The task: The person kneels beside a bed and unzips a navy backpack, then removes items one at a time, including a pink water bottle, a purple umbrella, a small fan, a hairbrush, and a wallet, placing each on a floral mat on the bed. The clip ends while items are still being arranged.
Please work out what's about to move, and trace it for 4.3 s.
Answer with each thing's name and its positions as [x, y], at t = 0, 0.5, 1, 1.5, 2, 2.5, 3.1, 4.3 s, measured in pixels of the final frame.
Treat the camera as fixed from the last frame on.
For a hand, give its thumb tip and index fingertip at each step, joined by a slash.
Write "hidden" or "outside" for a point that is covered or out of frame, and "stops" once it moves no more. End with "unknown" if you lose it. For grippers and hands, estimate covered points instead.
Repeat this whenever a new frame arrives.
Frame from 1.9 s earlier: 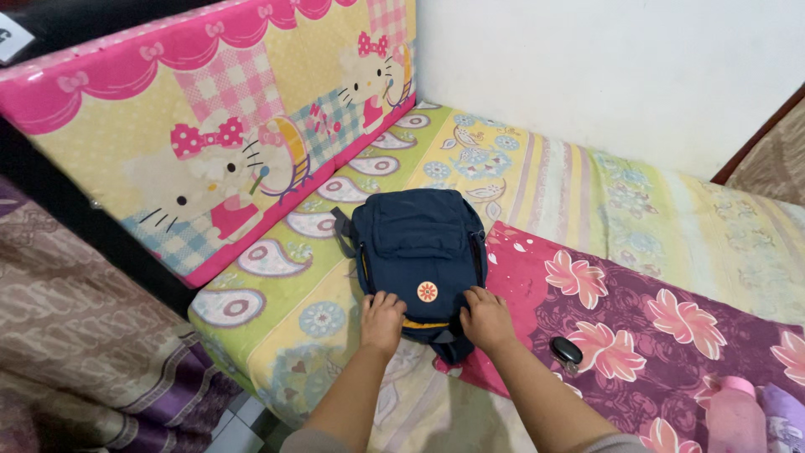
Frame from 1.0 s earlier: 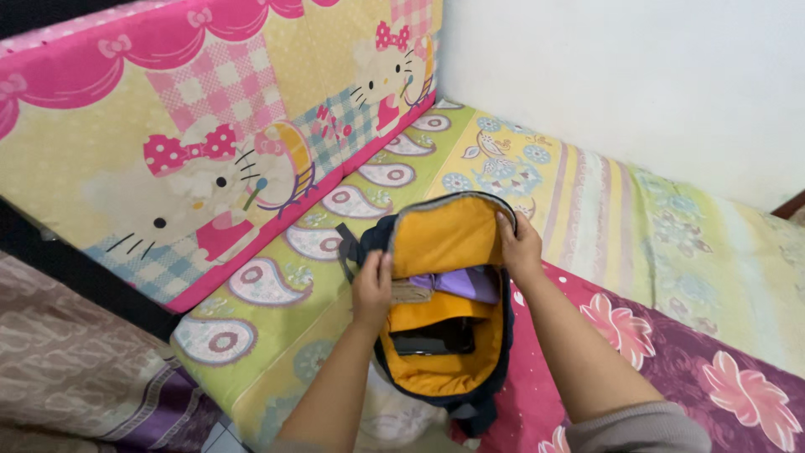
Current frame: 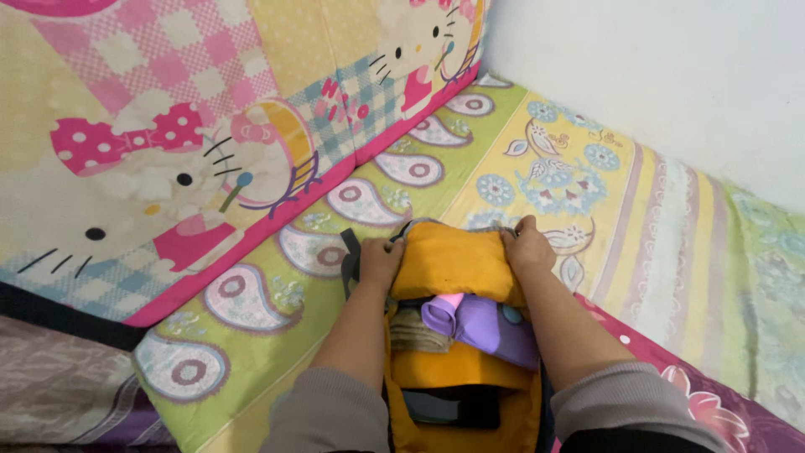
navy backpack with yellow lining: [459, 342] [453, 347] [458, 363] [451, 370] stops
small pink and purple fan: [443, 312] [443, 312] [443, 312] [440, 312] [444, 311] [443, 337] [445, 399] outside
left hand: [402, 242]/[391, 251] [400, 244]/[410, 238] [433, 273]/[435, 260] [419, 332]/[406, 311] [427, 358]/[419, 343] [429, 430]/[419, 430] outside outside
right hand: [504, 234]/[521, 232] [484, 247]/[487, 239] [477, 265]/[483, 249] [452, 357]/[461, 340] [452, 368]/[460, 365] [460, 427]/[471, 426] outside outside

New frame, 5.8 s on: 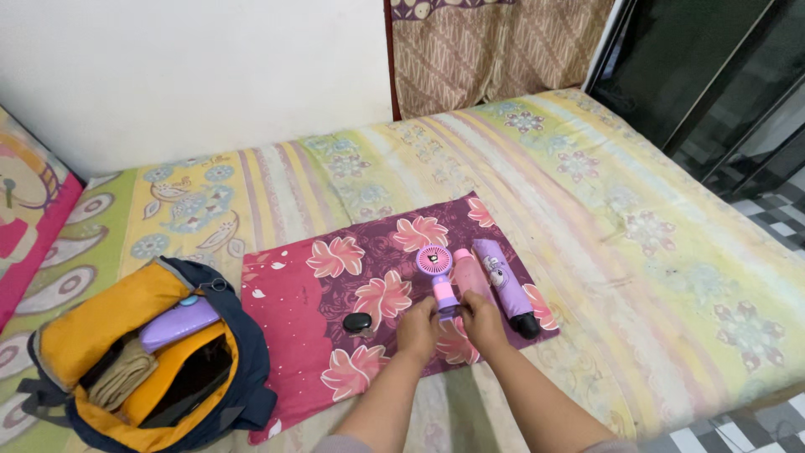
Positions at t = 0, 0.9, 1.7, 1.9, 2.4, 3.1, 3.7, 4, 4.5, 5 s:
small pink and purple fan: [440, 279] [438, 304] stops
left hand: [438, 317]/[435, 309] [437, 334]/[435, 330] [438, 348]/[437, 331] [437, 333]/[437, 321] [447, 302]/[440, 274] [426, 265]/[409, 237] [332, 284]/[308, 257] [311, 293]/[287, 268] [237, 331]/[205, 312] [173, 383]/[134, 372]
right hand: [460, 310]/[463, 305] [456, 337]/[456, 320] [465, 333]/[460, 319] [466, 331]/[463, 317] [469, 302]/[475, 277] [458, 259]/[468, 237] [361, 266]/[369, 241] [342, 273]/[349, 246] [267, 305]/[272, 274] [191, 360]/[191, 325]

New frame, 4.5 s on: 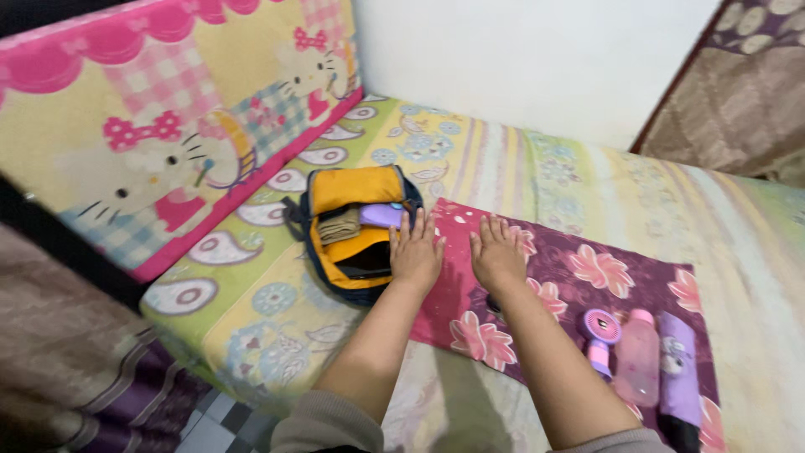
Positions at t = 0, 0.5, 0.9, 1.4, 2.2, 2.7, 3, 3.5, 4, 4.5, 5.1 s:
light blue hairbrush: [396, 206] [396, 206] [396, 206] [396, 206] [396, 206] [396, 206] [396, 206] [397, 206] [389, 215] [390, 224] [391, 226]
left hand: [443, 240]/[430, 215] [387, 249]/[370, 227] [383, 248]/[368, 229] [386, 235]/[373, 219] [389, 218]/[386, 211] [392, 222]/[387, 203] [387, 219]/[385, 204] [388, 217]/[385, 200] [380, 221]/[378, 212] [385, 235]/[385, 236] [392, 249]/[395, 259]
right hand: [473, 234]/[485, 215] [406, 240]/[415, 218] [400, 241]/[408, 221] [393, 233]/[401, 218] [391, 217]/[397, 205] [394, 225]/[396, 216] [398, 213]/[408, 207] [392, 205]/[407, 207] [387, 228]/[399, 227] [388, 241]/[398, 236] [395, 252]/[401, 247]

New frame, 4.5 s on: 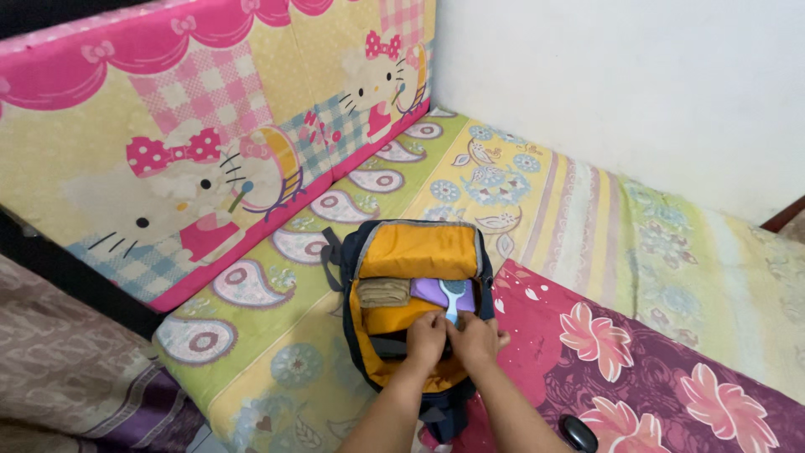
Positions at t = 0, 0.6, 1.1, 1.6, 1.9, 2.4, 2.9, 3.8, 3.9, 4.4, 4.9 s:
light blue hairbrush: [452, 299] [454, 305] [453, 311] [476, 320] [512, 328] [550, 336] [635, 364] [701, 409] [701, 414] [689, 451] outside
left hand: [442, 312]/[442, 311] [450, 335]/[451, 348] [451, 350]/[452, 362] [475, 363]/[472, 367] [511, 374]/[506, 375] [545, 386]/[536, 388] [628, 415]/[623, 418] outside/[678, 451] outside outside outside
right hand: [446, 322]/[458, 314] [454, 345]/[463, 336] [455, 364]/[464, 355] [477, 379]/[485, 369] [512, 394]/[524, 393] [549, 408]/[560, 399] [636, 438]/[650, 437] outside outside outside outside

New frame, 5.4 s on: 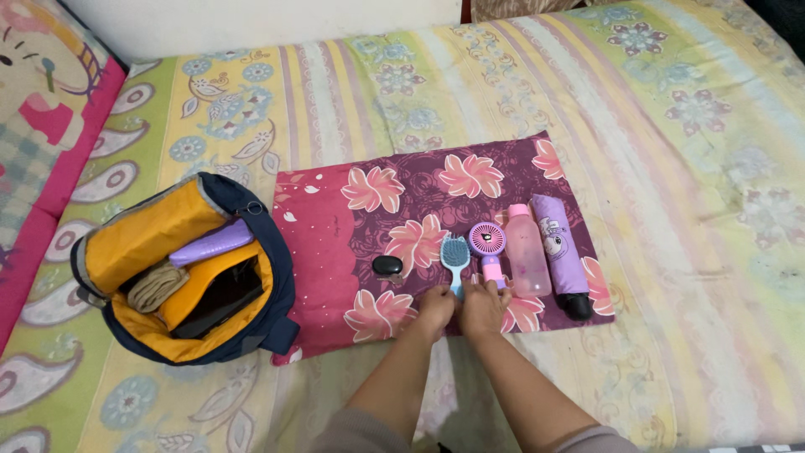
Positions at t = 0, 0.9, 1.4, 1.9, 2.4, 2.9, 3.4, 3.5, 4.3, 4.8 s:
left hand: [453, 292]/[458, 291] [456, 266]/[452, 256] [446, 244]/[436, 215] [448, 241]/[430, 202] [358, 259]/[330, 223] [289, 292]/[252, 264] [198, 331]/[160, 316] [189, 330]/[154, 318] [170, 288]/[154, 288] [138, 263]/[141, 269]
right hand: [460, 298]/[465, 286] [463, 267]/[471, 261] [467, 240]/[483, 218] [466, 229]/[480, 200] [380, 237]/[391, 204] [305, 268]/[314, 232] [210, 313]/[213, 276] [200, 315]/[203, 279] [160, 280]/[167, 264] [151, 256]/[164, 239]

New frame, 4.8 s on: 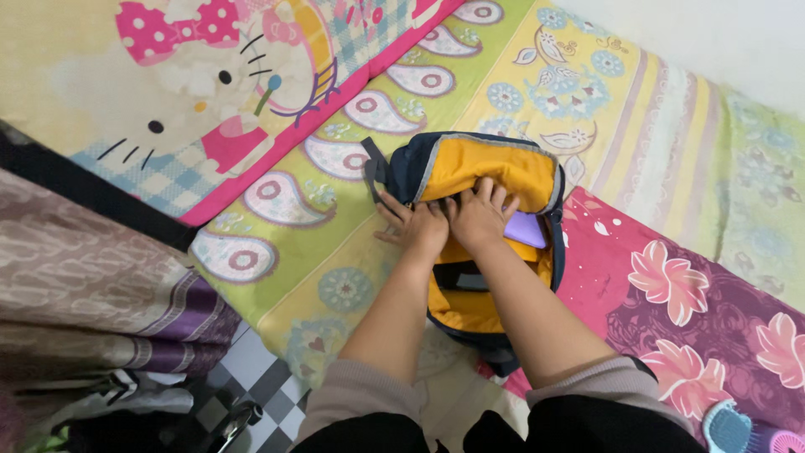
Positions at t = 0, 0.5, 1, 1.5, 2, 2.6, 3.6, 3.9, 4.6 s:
black wallet: hidden [438, 212] [435, 229] [441, 242] [446, 264] [473, 286] [618, 334] [641, 354] [637, 385]
left hand: [433, 201]/[421, 202] [430, 204]/[416, 210] [435, 245]/[407, 238] [429, 251]/[413, 251] [435, 290]/[415, 281] [460, 316]/[437, 304] [590, 352]/[565, 331] [614, 373]/[590, 350] [611, 402]/[585, 382]
right hand: [447, 203]/[462, 192] [451, 203]/[459, 198] [453, 247]/[464, 227] [464, 245]/[470, 243] [475, 290]/[478, 282] [502, 319]/[499, 309] [642, 382]/[637, 367] [664, 404]/[660, 391] [654, 433]/[649, 422]

